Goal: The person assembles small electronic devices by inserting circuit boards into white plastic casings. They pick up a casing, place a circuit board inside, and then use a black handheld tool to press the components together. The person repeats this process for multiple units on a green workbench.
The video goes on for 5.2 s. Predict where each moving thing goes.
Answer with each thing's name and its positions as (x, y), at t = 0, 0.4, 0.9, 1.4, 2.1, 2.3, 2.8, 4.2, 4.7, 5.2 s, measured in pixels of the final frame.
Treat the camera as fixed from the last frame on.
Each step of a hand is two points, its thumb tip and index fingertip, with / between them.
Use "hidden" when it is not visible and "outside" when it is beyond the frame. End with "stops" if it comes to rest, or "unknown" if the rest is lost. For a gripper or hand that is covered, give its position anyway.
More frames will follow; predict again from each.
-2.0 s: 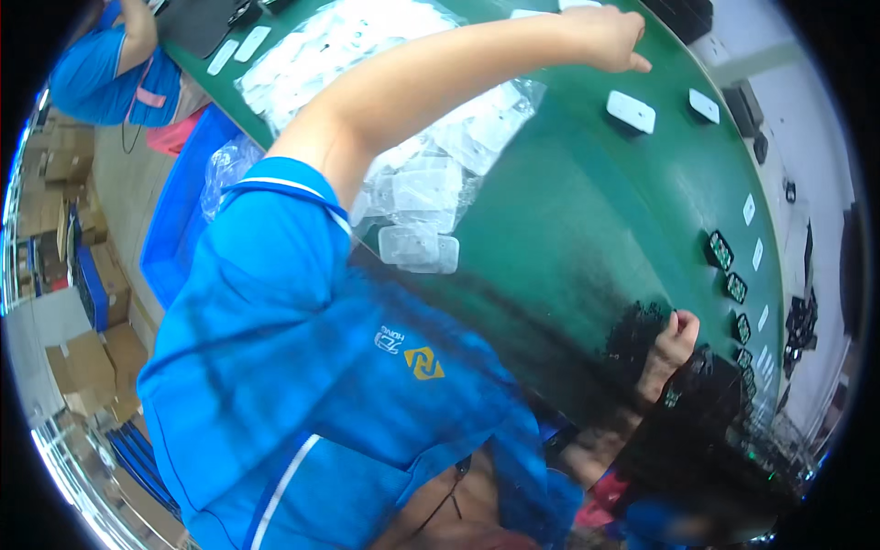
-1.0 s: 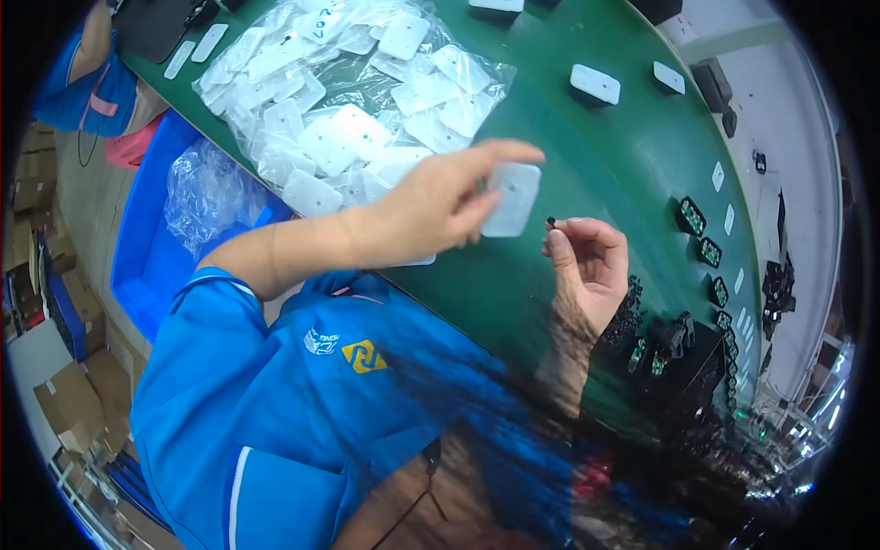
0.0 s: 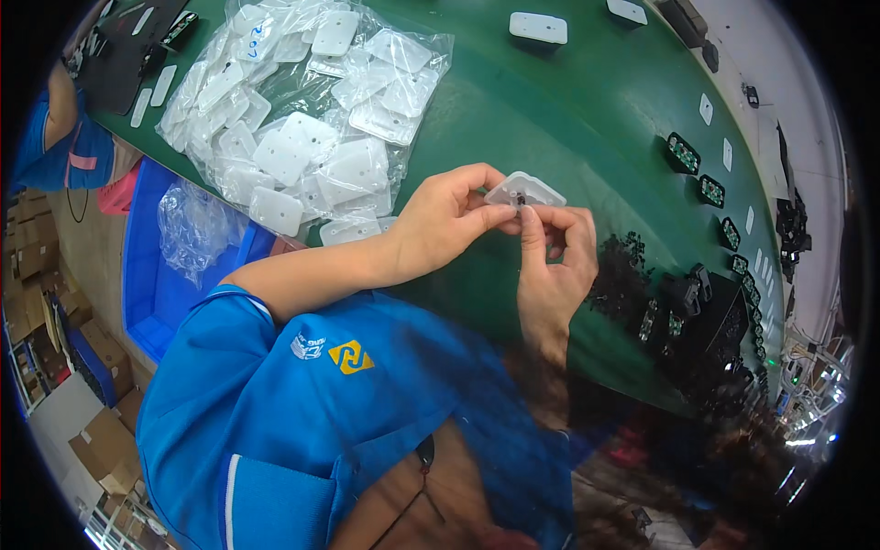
white plastic cover: (527, 191) (528, 206) (526, 210) (530, 207) (527, 225) (526, 236) (533, 199) (538, 187) (553, 184) (568, 181)
black housing with circuit board: (682, 153) (682, 153) (682, 153) (682, 153) (682, 153) (682, 153) (682, 153) (582, 196) (551, 193) (569, 190)
left hand: (505, 212)/(516, 194) (509, 220)/(513, 212) (514, 220)/(510, 219) (511, 222)/(514, 218) (520, 229)/(512, 232) (517, 237)/(510, 239) (508, 175)/(510, 176) (513, 180)/(555, 159) (487, 190)/(540, 178) (525, 198)/(551, 166)
right hand: (526, 212)/(535, 217) (522, 219)/(527, 230) (519, 233)/(547, 201) (523, 227)/(531, 226) (532, 234)/(553, 223) (522, 241)/(532, 227) (557, 204)/(567, 188) (591, 218)/(603, 187) (567, 209)/(567, 178) (574, 190)/(571, 160)

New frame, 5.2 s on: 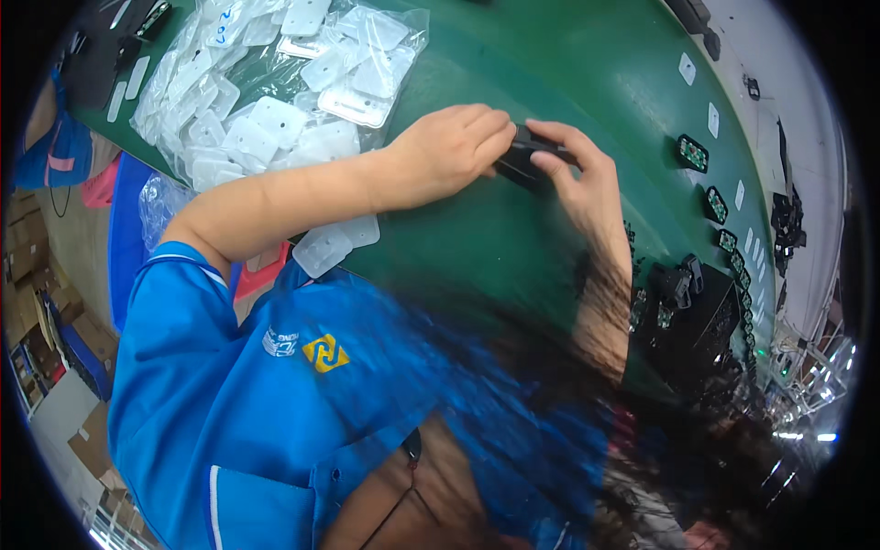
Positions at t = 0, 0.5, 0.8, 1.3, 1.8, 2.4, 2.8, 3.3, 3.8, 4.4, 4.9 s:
white plastic cover: (533, 147) (548, 144) (590, 102) (570, 42) (572, 34) stops
black housing with circuit board: (529, 155) (548, 158) (589, 117) (567, 57) (572, 51) stops
white plastic cover: (320, 250) (320, 250) (320, 250) (320, 250) (320, 250) (320, 250) (320, 250) (352, 256) (432, 203) (529, 231) (544, 261)
small black button: hidden hidden hidden hidden hidden hidden hidden (623, 204) (565, 206) (551, 241) (553, 243)
left hand: (487, 166)/(511, 132) (540, 141)/(531, 135) (585, 98)/(569, 93) (559, 43)/(526, 37) outside (298, 142)/(307, 110) (279, 214)/(280, 186) (351, 279)/(348, 226) (435, 210)/(454, 146) (534, 239)/(540, 212) (539, 254)/(554, 246)
right hand: (538, 157)/(534, 125) (565, 142)/(570, 119) (636, 150)/(650, 136) (634, 241)/(641, 235) (628, 230)/(635, 230) (634, 208)/(638, 205) (639, 213)/(637, 214) (624, 208)/(625, 202) (573, 212)/(575, 209) (559, 250)/(569, 249) (558, 254)/(568, 256)

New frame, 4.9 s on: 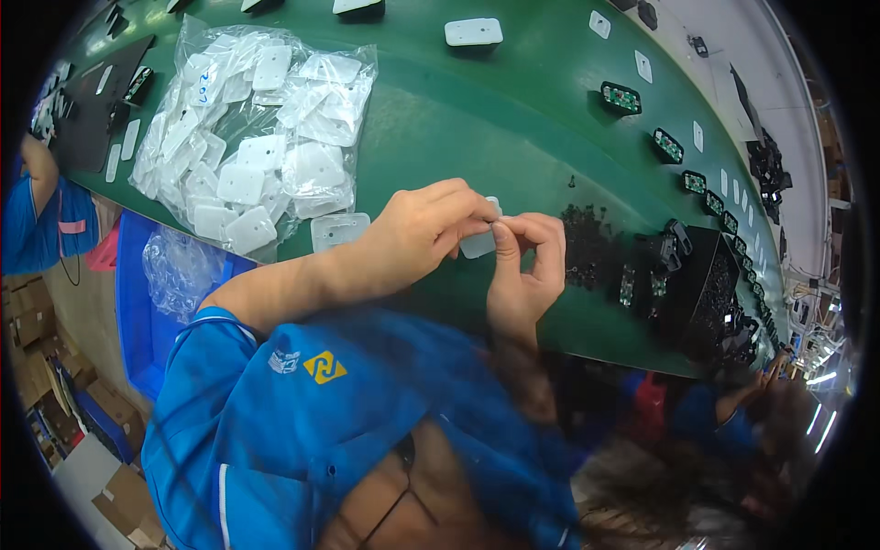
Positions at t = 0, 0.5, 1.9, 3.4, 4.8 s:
white plastic cover: (481, 231) (492, 209) (508, 212) (488, 162) hidden
small black button: (487, 214) (489, 216) (504, 226) hidden hidden
black housing with circuit board: (620, 99) (620, 99) (620, 99) (594, 88) (483, 159)
left hand: (475, 226)/(487, 216) (477, 218)/(487, 199) (486, 225)/(487, 217) (492, 158)/(490, 125) (436, 164)/(486, 140)
right hand: (493, 222)/(504, 222) (495, 231)/(504, 230) (510, 232)/(518, 231) (585, 94)/(600, 73) (497, 177)/(500, 149)

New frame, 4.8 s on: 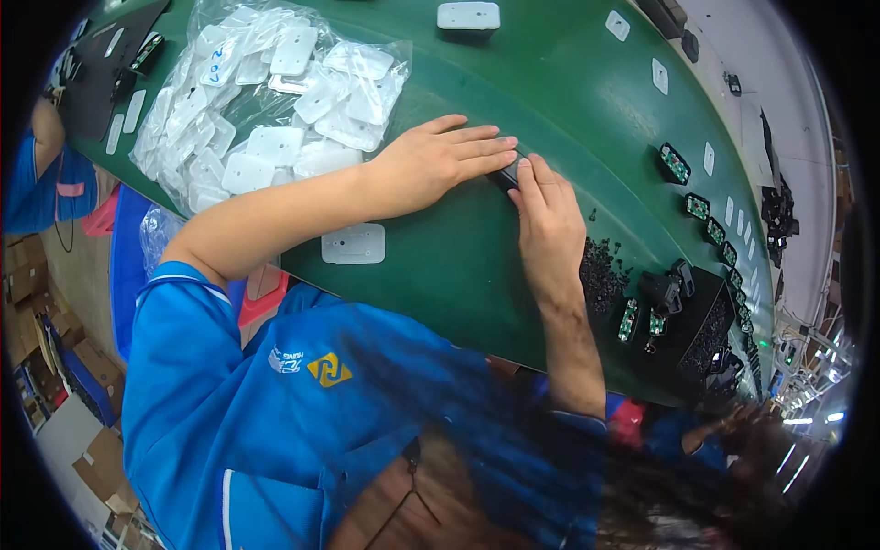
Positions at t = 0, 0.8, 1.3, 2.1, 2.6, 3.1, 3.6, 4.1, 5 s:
white plastic cover: hidden (495, 169) (489, 165) (540, 89) (528, 75) (558, 90) stops
black housing with circuit board: (509, 175) (493, 187) (482, 182) (529, 105) (514, 89) (533, 93) stops
black housing with circuit board: hidden hidden hidden hidden hidden (649, 271) (611, 301) (626, 314) (605, 303)
left hand: (459, 169)/(513, 154) (488, 154)/(470, 152) (483, 155)/(471, 143) (526, 79)/(510, 72) (521, 65)/(505, 57) (623, 281)/(668, 239) (615, 255)/(594, 298) (613, 342)/(636, 278) (598, 326)/(621, 259)
right hand: (519, 192)/(526, 166) (567, 179)/(561, 169) (665, 289)/(688, 277) (540, 119)/(558, 80) (648, 258)/(680, 229) (651, 274)/(683, 257) (617, 326)/(640, 304) (616, 323)/(638, 333) (614, 302)/(631, 309)

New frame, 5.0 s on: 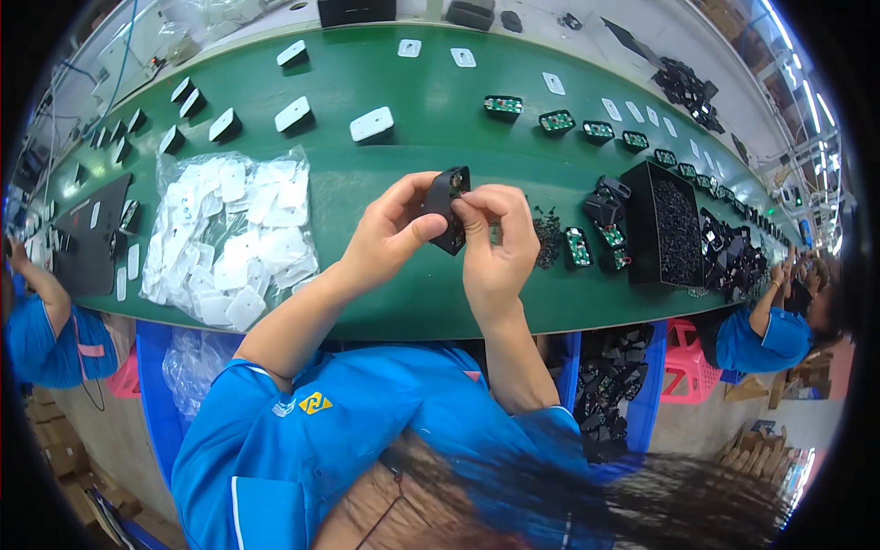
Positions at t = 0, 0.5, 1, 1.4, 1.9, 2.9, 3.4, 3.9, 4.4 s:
black housing with circuit board: (447, 209) (418, 222) (430, 230) (448, 242) (454, 250) (373, 87) (398, 63) (470, 42) (429, 43)
white plastic cover: (408, 48) (408, 48) (408, 48) (408, 48) (408, 48) (408, 48) (408, 48) (394, 40) (403, 67)
left hand: (443, 222)/(446, 179) (421, 238)/(428, 182) (442, 262)/(434, 190) (446, 269)/(447, 200) (448, 291)/(449, 199) (359, 140)/(373, 70) (399, 86)/(411, 59) (423, 51)/(394, 50) (395, 76)/(403, 54)
right hand: (454, 204)/(467, 198) (437, 221)/(446, 209) (448, 226)/(460, 212) (457, 234)/(460, 222) (460, 253)/(471, 246) (379, 103)/(382, 110) (420, 90)/(425, 73) (485, 43)/(474, 50) (438, 51)/(442, 37)

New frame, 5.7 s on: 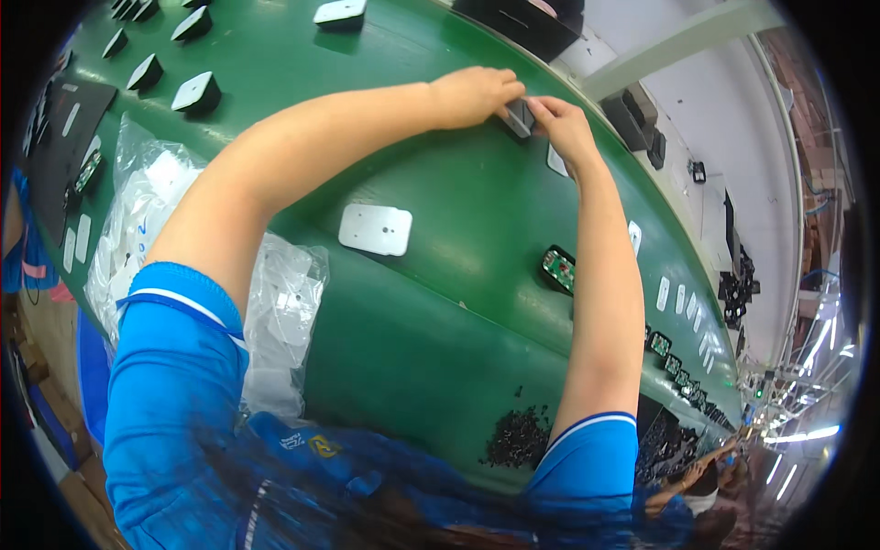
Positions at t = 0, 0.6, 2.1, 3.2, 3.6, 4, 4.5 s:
black housing with circuit board: (518, 115) (460, 106) stops
white plastic cover: (512, 124) (459, 88) stops
black housing with circuit board: (560, 268) (554, 266) (548, 192) (531, 186) (530, 185) (520, 177) (534, 177)
left hand: (503, 118)/(512, 99) (452, 84)/(422, 82) (510, 170)/(551, 174) (479, 156)/(534, 169) (472, 155)/(530, 168) (482, 172)/(526, 162) (498, 177)/(532, 156)
right hand: (526, 103)/(522, 104) (546, 294)/(565, 258) (550, 204)/(564, 182) (535, 195)/(548, 173) (532, 194)/(541, 173) (525, 191)/(533, 168) (537, 176)/(544, 160)

